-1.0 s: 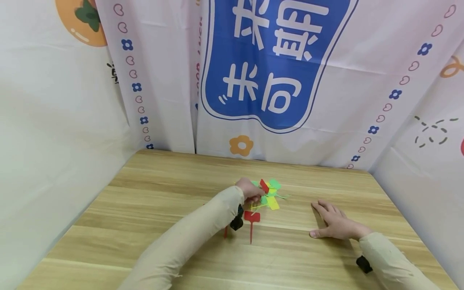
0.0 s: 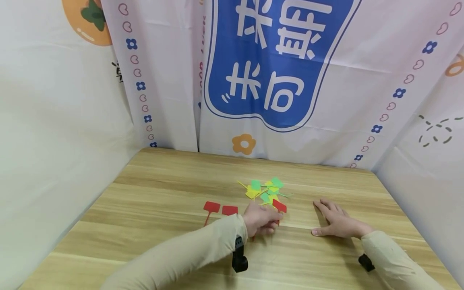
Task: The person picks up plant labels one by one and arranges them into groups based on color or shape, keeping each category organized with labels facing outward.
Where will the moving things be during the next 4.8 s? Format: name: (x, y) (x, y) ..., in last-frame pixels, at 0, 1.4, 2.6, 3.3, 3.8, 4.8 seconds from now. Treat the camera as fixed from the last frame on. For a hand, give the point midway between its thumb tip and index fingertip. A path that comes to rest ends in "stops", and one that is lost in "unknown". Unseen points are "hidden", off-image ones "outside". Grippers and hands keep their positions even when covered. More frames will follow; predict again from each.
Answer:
red plant label: (279, 207) (272, 218) stops
left hand: (275, 217) (270, 231) (268, 232) (267, 213) (231, 193) (201, 210)

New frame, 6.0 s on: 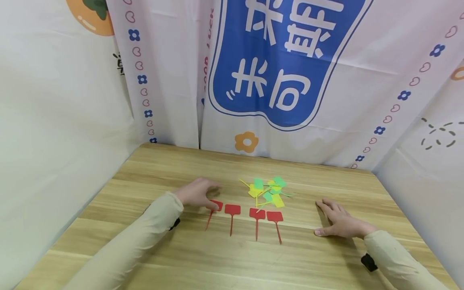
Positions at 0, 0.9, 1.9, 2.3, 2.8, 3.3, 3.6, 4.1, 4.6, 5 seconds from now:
yellow plant label: (253, 193) (253, 193) (254, 192) (254, 193) (255, 193) (255, 193) (256, 194) (255, 196) (244, 178) (225, 186)
left hand: (215, 197) (233, 191) (239, 186) (237, 188) (236, 190) (236, 190) (236, 191) (236, 192) (225, 186) (208, 198)

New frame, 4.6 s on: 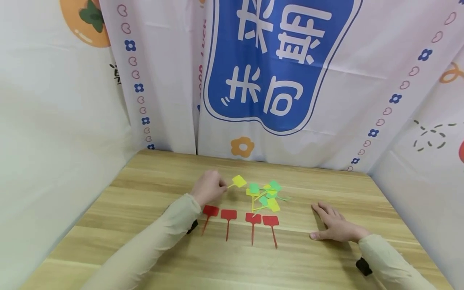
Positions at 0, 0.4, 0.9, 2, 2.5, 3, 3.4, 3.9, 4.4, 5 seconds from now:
yellow plant label: (239, 182) (219, 191) (207, 201) (199, 245) stops
left hand: (220, 191) (204, 203) (194, 216) (182, 267) (183, 268) (187, 258) (190, 244) (211, 227) (232, 209) (248, 201)

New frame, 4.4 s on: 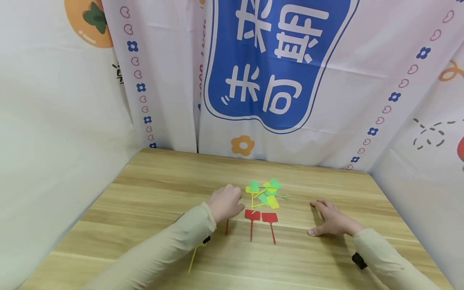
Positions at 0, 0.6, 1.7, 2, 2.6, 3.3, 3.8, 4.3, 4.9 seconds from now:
yellow plant label: (272, 202) (272, 202) (272, 202) (273, 201) (273, 192) (268, 173) (242, 183) (222, 226) (221, 241)
left hand: (231, 205) (247, 198) (253, 201) (253, 203) (255, 200) (254, 191) (234, 202) (217, 247) (215, 262)
right hand: (303, 217) (298, 215) (265, 226) stops

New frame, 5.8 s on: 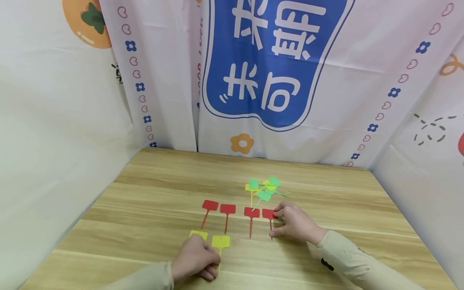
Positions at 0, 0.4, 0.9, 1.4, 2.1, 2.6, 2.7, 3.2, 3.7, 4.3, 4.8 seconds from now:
left hand: (213, 263) (211, 263) (211, 262) (221, 212) (239, 187) (246, 190) (247, 191) (244, 193) (243, 190) (240, 191) (239, 192)

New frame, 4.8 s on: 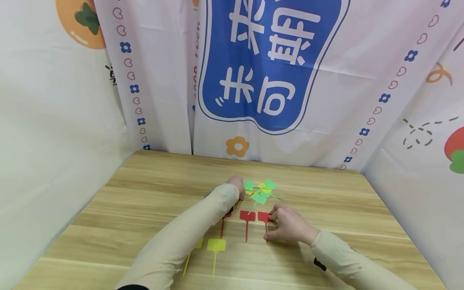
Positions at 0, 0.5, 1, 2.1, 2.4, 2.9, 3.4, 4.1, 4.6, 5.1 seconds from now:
yellow plant label: (248, 192) (248, 192) (247, 191) (244, 187) (247, 187) (246, 182) (247, 189) (249, 221) (249, 237) (249, 248)
left hand: (235, 195) (235, 193) (235, 193) (235, 196) (239, 196) (241, 194) (243, 202) (242, 238) (243, 256) (243, 267)

